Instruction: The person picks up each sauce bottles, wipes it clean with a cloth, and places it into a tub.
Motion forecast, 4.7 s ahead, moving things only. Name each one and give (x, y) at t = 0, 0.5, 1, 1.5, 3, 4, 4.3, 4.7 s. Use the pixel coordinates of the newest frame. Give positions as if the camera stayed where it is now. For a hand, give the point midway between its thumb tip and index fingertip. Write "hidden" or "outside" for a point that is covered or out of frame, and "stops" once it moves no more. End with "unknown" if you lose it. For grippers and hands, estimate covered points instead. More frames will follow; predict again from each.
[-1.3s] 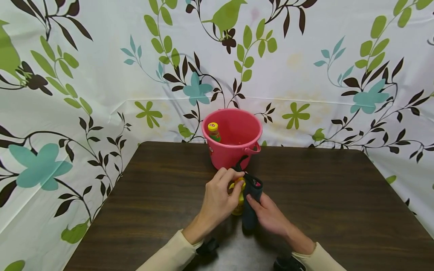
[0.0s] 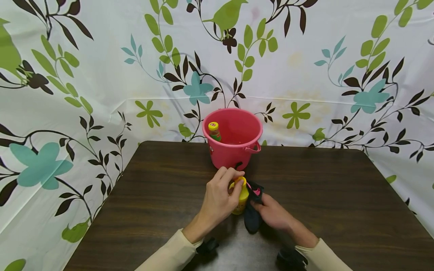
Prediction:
dark grey and pink cloth: (253, 207) (255, 203) (258, 188) (263, 181) (251, 207) (253, 211) (253, 211) (257, 202)
right hand: (240, 197) (244, 187) (252, 178) (261, 172) (239, 185) (244, 194) (241, 191) (247, 185)

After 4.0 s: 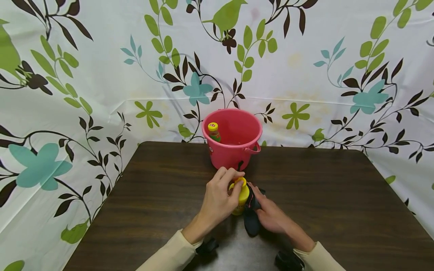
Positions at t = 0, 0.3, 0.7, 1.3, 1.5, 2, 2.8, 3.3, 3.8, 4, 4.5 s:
dark grey and pink cloth: (252, 212) (253, 211) (256, 202) (260, 192) (258, 194) (254, 197) (250, 205) (251, 207) stops
right hand: (244, 195) (241, 192) (246, 185) (253, 181) (251, 174) (245, 177) (241, 188) (243, 189) (244, 195) (246, 197) (241, 196)

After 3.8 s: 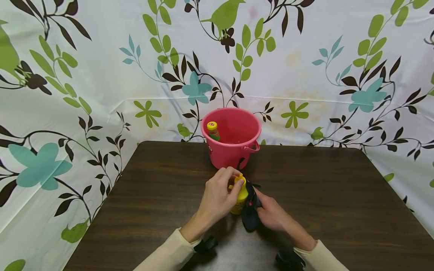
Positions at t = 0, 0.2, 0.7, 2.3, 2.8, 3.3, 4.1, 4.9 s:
dark grey and pink cloth: (251, 207) (252, 208) (251, 206) hidden hidden (363, 200) (326, 216) (328, 216)

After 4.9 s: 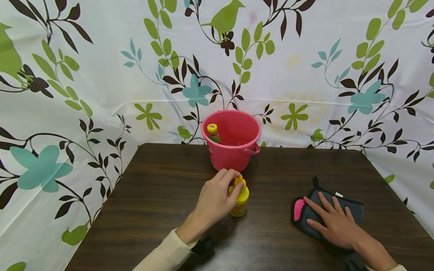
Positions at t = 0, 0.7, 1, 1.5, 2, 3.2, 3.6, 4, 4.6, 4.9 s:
yellow squeeze sauce bottle: (240, 198) (241, 198) (241, 198) (241, 198) (241, 198) (239, 198) (239, 197) (238, 198) (232, 186) (228, 173)
left hand: (235, 184) (239, 191) (239, 192) (240, 192) (240, 192) (238, 184) (236, 184) (234, 182) (228, 167) (223, 150)
right hand: (297, 209) (285, 171) (270, 156) (255, 142) (243, 137) (239, 143) stops

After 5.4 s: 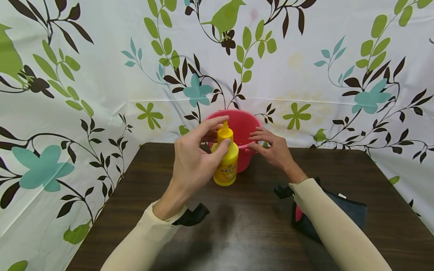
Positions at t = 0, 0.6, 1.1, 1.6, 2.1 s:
yellow squeeze sauce bottle: (225, 157) (222, 135) (230, 115) (230, 104) hidden
left hand: (220, 130) (218, 105) (225, 85) (225, 77) unknown

